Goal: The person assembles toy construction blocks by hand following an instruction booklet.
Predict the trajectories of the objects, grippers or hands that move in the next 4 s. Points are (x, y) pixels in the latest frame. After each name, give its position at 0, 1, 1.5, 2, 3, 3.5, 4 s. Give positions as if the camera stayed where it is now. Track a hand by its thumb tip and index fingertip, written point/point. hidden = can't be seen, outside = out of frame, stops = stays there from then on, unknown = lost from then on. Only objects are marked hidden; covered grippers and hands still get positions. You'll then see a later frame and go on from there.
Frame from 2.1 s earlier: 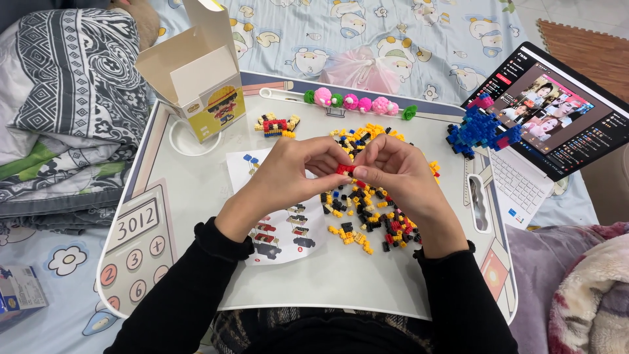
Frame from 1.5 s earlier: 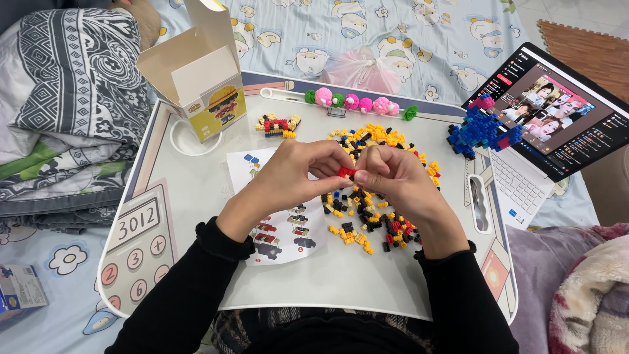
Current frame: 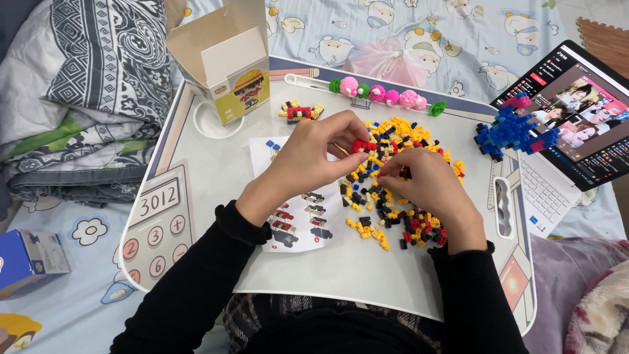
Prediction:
small red brick: hidden (400, 148) (390, 149) (383, 149) (391, 151) (385, 151) (385, 152)
left hand: (366, 161)/(369, 141) (372, 163)/(378, 140) (377, 169)/(380, 148) (372, 168)/(377, 148) stops
right hand: (379, 182)/(379, 174) (405, 153)/(402, 137) (395, 154)/(393, 146) (384, 155)/(381, 144) (398, 149)/(388, 144) (395, 150)/(383, 146) (396, 150)/(382, 146)

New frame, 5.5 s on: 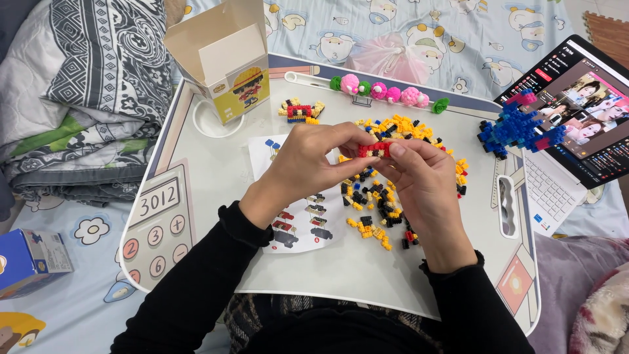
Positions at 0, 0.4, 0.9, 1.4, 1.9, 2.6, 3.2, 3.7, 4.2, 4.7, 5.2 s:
red and cream block strip: (374, 150) (373, 151) (368, 153) (372, 159) (376, 156) (368, 153) (374, 154) (343, 128) (344, 128) (358, 144) (366, 147)
small red brick: hidden hidden hidden hidden hidden hidden hidden hidden hidden (390, 176) (389, 159)
left hand: (373, 160)/(376, 144) (373, 159)/(377, 144) (372, 163)/(380, 148) (373, 168)/(381, 151) (377, 169)/(383, 146) (373, 165)/(376, 148) (373, 167)/(378, 149) (355, 141)/(359, 122) (352, 135)/(356, 127) (364, 154)/(369, 143) (375, 162)/(377, 136)
right hand: (394, 146)/(386, 142) (391, 146)/(386, 144) (381, 155)/(380, 140) (380, 159)/(395, 156) (394, 145)/(384, 128) (377, 155)/(383, 146) (374, 162)/(388, 143) (413, 189)/(408, 181) (408, 194)/(415, 200) (388, 183)/(383, 166) (392, 165)/(391, 146)

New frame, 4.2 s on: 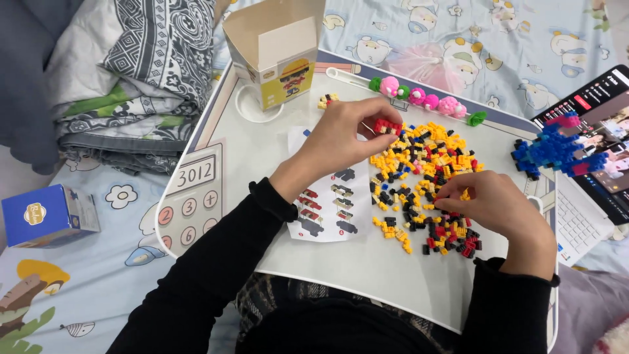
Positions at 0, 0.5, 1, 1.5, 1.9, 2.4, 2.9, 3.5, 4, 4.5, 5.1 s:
red and cream block strip: (387, 128) (398, 144) (407, 149) (407, 150) (406, 150) (408, 149) (407, 151) (407, 155) (408, 158) (410, 138) (394, 126)
small red brick: hidden (424, 180) (424, 165) (423, 155) (421, 154) (423, 156) (419, 156) hidden hidden hidden hidden
left hand: (395, 135)/(400, 128) (403, 155)/(410, 145) (414, 164)/(420, 139) (416, 163)/(425, 140) (414, 162)/(424, 141) (415, 163)/(424, 141) (414, 162)/(422, 142) (415, 168)/(427, 147) (417, 173)/(428, 152) (417, 149)/(425, 131) (399, 137)/(404, 103)
right hand: (437, 202)/(442, 209) (422, 188)/(418, 170) (426, 171)/(427, 152) (429, 158)/(430, 148) (425, 158)/(427, 149) (426, 159)/(428, 146) (422, 160)/(427, 147) (418, 168)/(423, 151) (418, 169)/(423, 158) (448, 147)/(446, 148) (459, 192)/(458, 187)

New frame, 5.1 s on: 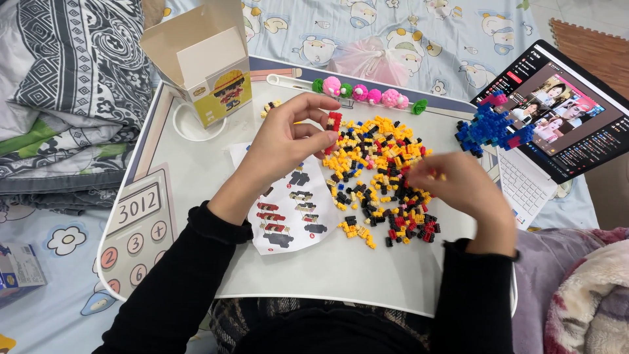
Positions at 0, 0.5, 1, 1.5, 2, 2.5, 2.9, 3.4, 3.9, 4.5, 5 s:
red and cream block strip: (332, 130) (336, 131) (343, 149) (358, 162) (359, 162) (359, 162) (358, 163) (356, 164) (356, 165) (356, 166) (353, 162)
small red brick: hidden hidden (388, 159) (372, 162) (368, 156) (368, 158) (365, 159) (363, 160) (362, 161) (362, 163) (358, 159)
left hand: (338, 140)/(338, 105) (339, 140)/(344, 114) (339, 161)/(356, 138) (346, 175)/(361, 156) (348, 181)/(353, 167) (348, 181)/(352, 166) (348, 181)/(351, 167) (346, 181)/(351, 169) (347, 183)/(350, 171) (346, 181)/(351, 171) (349, 178)/(353, 167)
right hand: (410, 182)/(410, 177) (409, 203)/(411, 196) (385, 168)/(386, 158) (378, 166)/(376, 149) (376, 155)/(372, 146) (376, 154)/(370, 151) (373, 154)/(368, 152) (370, 154)/(367, 151) (368, 157)/(367, 152) (368, 159)/(368, 153) (363, 157)/(364, 148)

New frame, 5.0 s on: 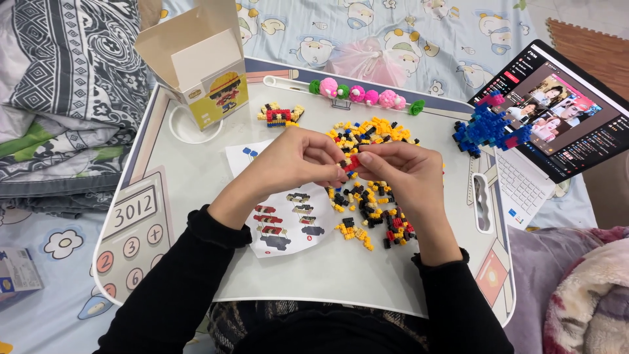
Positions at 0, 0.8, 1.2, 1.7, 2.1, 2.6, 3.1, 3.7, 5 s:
red and cream block strip: (350, 163) (349, 162) (354, 163) (354, 166) (352, 168) (318, 139) (292, 103) (274, 112) (274, 115)
left hand: (345, 180)/(350, 169) (349, 175)/(349, 171) (351, 180)/(352, 173) (349, 183)/(349, 172) (348, 183)/(346, 174) (330, 142)/(325, 107) (289, 104)/(291, 88) (264, 115)/(273, 101) (269, 119)/(274, 106)
right hand: (359, 158)/(361, 149) (352, 162)/(351, 151) (352, 164)/(351, 157) (347, 173)/(349, 163) (344, 174)/(345, 165) (336, 172)/(345, 133) (304, 115)/(305, 95) (289, 115)/(285, 101) (287, 120)/(282, 108)

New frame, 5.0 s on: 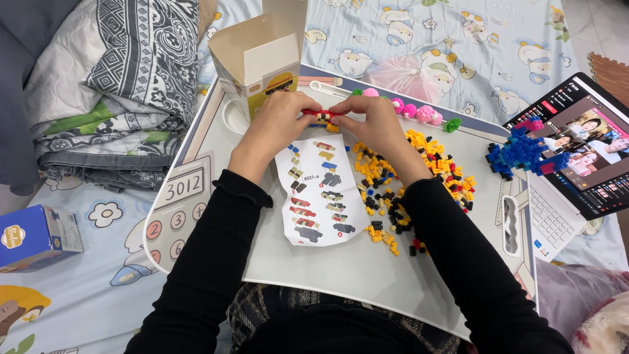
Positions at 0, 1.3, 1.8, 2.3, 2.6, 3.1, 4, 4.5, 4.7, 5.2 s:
red and cream block strip: (320, 114) (322, 120) (333, 103) (383, 123) (392, 138) (394, 151) (391, 136) (390, 112) (385, 123) (386, 124)
red, yellow and blue block figure body: (323, 123) (324, 128) (333, 109) (384, 109) (392, 123) (398, 132) (398, 119) (397, 122) (396, 132) (397, 133)
left hand: (315, 117)/(321, 106) (318, 126)/(321, 114) (333, 109)/(338, 96) (379, 138)/(379, 90) (387, 152)/(389, 102) (390, 163)/(395, 111) (386, 146)/(385, 103) (378, 122)/(393, 122) (381, 125)/(394, 130) (383, 125)/(400, 125)
right hand: (332, 120)/(328, 109) (334, 128)/(331, 117) (339, 110)/(352, 85) (375, 131)/(388, 99) (388, 148)/(400, 109) (393, 163)/(403, 136) (395, 169)/(424, 101) (409, 133)/(419, 109) (410, 137)/(418, 116) (420, 131)/(413, 125)

